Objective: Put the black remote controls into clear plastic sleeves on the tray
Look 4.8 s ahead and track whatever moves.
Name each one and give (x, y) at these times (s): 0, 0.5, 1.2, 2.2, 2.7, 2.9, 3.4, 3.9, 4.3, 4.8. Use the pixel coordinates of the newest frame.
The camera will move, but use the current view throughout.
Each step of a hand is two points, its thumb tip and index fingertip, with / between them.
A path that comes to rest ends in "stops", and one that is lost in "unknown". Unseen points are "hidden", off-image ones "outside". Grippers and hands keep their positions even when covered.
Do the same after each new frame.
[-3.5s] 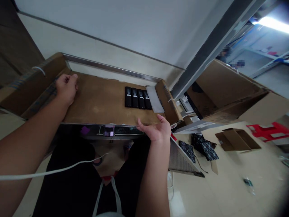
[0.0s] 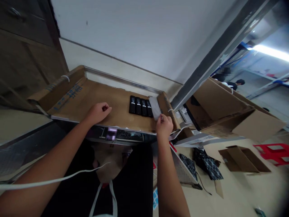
black remote control: (132, 104) (132, 104) (132, 101) (122, 101) (129, 104) (128, 104) (126, 106) (125, 106) (123, 105) (120, 104)
clear plastic sleeve: (155, 108) (97, 101) (99, 99) (99, 99) (96, 98) (95, 99) (94, 98) (95, 99) (94, 96) (94, 96)
left hand: (111, 108)/(108, 111) (111, 112)/(117, 102) (113, 104)/(114, 100) (115, 103)/(114, 100) (112, 103)/(112, 99) (112, 103)/(112, 99) (112, 103)/(112, 99) (116, 107)/(116, 101) (114, 103)/(115, 102) (114, 101)/(114, 103)
right hand: (160, 117)/(159, 115) (113, 111)/(109, 110) (129, 108)/(129, 105) (125, 106)/(127, 102) (141, 106)/(140, 107) (141, 105)/(139, 107) (140, 105)/(138, 106) (136, 104)/(134, 105) (133, 104)/(132, 105) (127, 105)/(127, 103)

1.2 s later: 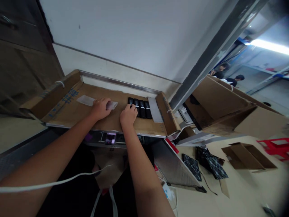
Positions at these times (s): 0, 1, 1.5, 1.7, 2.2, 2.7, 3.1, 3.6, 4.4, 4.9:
black remote control: (130, 103) (120, 104) (127, 107) (126, 107) (124, 109) (122, 109) (121, 108) (116, 108) (108, 106) (104, 103)
clear plastic sleeve: (96, 103) (96, 103) (93, 102) (92, 103) (91, 103) (92, 103) (90, 100) (90, 101) (104, 103) (104, 103)
left hand: (110, 108)/(111, 103) (112, 106)/(111, 104) (110, 106)/(110, 102) (109, 106)/(110, 102) (109, 107)/(110, 103) (114, 110)/(113, 104) (111, 106)/(112, 106) (110, 105)/(111, 106) (117, 108)/(117, 110) (119, 110)/(119, 112)
right hand: (127, 110)/(127, 107) (122, 109)/(125, 105) (139, 108)/(138, 109) (139, 107)/(137, 109) (138, 108)/(136, 109) (133, 107)/(132, 108) (130, 107)/(130, 107) (125, 108)/(125, 106) (117, 111)/(119, 108) (117, 110)/(116, 110)

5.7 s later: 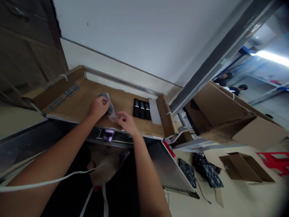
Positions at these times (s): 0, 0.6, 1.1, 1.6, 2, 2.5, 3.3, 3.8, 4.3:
black remote control: (106, 103) (106, 103) (107, 107) (104, 101) (79, 90) stops
clear plastic sleeve: (108, 107) (108, 106) (108, 110) (105, 103) (77, 91) stops
clear plastic sleeve: (155, 112) (155, 112) (155, 112) (155, 112) (155, 112) (155, 112) (155, 111) (122, 100) (120, 100)
left hand: (109, 102)/(108, 102) (111, 119)/(111, 114) (105, 122)/(106, 120) (106, 114)/(110, 113) (80, 101)/(82, 99) (118, 104)/(117, 106) (118, 102)/(116, 104) (117, 99)/(115, 101) (118, 110)/(121, 108)
right hand: (116, 120)/(116, 114) (118, 121)/(119, 121) (117, 123)/(118, 124) (123, 114)/(124, 118) (123, 113)/(124, 117) (127, 114)/(127, 116) (157, 120)/(157, 117) (122, 110)/(119, 109) (122, 108)/(118, 108)

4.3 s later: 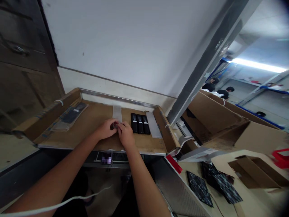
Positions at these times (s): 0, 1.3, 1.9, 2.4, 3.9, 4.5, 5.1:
black remote control: (134, 123) (128, 121) (126, 121) (130, 119) (129, 127) (126, 126) (118, 123)
clear plastic sleeve: (117, 118) (116, 116) (115, 115) (115, 116) (114, 114) (109, 114) (108, 114)
left hand: (116, 129)/(118, 126) (117, 125)/(117, 127) (117, 126)/(117, 127) (117, 124)/(117, 126) (117, 123)/(119, 121) (118, 124)/(121, 123) (119, 124)/(121, 124)
right hand: (119, 126)/(115, 126) (128, 129)/(132, 119) (129, 129)/(131, 119) (131, 123)/(132, 122) (138, 124)/(138, 128) (133, 125)/(132, 126) (125, 127)/(123, 122)

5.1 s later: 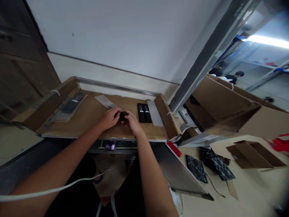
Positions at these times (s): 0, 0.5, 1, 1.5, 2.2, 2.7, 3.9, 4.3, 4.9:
black remote control: (118, 113) (118, 112) (116, 108) (112, 105) (110, 106) (111, 110) (85, 101) (81, 105) (81, 105)
clear plastic sleeve: (107, 104) (111, 104) (112, 104) (112, 105) (111, 108) (111, 114) (83, 105) (78, 109) (78, 109)
left hand: (120, 113)/(122, 113) (117, 113)/(119, 112) (118, 114)/(119, 113) (118, 116)/(119, 116) (114, 110)/(113, 111) (111, 108)/(111, 109) (90, 108)/(89, 103) (128, 115)/(128, 114) (126, 113)/(127, 114)
right hand: (126, 116)/(123, 111) (123, 120)/(124, 114) (119, 115)/(120, 114) (120, 115)/(120, 115) (121, 116)/(119, 116) (117, 127)/(115, 127) (123, 119)/(121, 120) (134, 119)/(131, 118) (157, 126)/(157, 120)

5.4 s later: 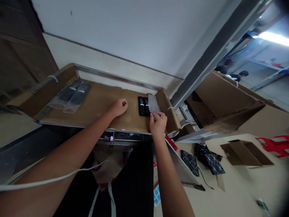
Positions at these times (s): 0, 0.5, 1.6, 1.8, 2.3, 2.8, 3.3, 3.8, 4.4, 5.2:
black remote control: (141, 106) (141, 106) (141, 106) (141, 106) (141, 106) (141, 103) (132, 103) (130, 102) (134, 102) (132, 109)
clear plastic sleeve: (154, 105) (123, 99) (125, 98) (125, 98) (123, 97) (120, 95) (115, 92) (116, 94) (111, 94) (111, 93)
left hand: (126, 105)/(127, 106) (116, 95)/(116, 96) (124, 104)/(125, 103) (126, 106)/(127, 105) (125, 107)/(127, 106) (117, 101)/(116, 100) (119, 103)/(120, 102) (122, 106)/(124, 108) (121, 103)/(121, 100) (120, 101)/(120, 99)
right hand: (152, 115)/(151, 113) (120, 110)/(115, 110) (129, 106)/(127, 106) (130, 106)/(128, 105) (131, 107)/(130, 104) (137, 108)/(139, 103) (131, 109)/(134, 101) (130, 108)/(133, 105) (137, 104)/(138, 107) (142, 112)/(140, 111)

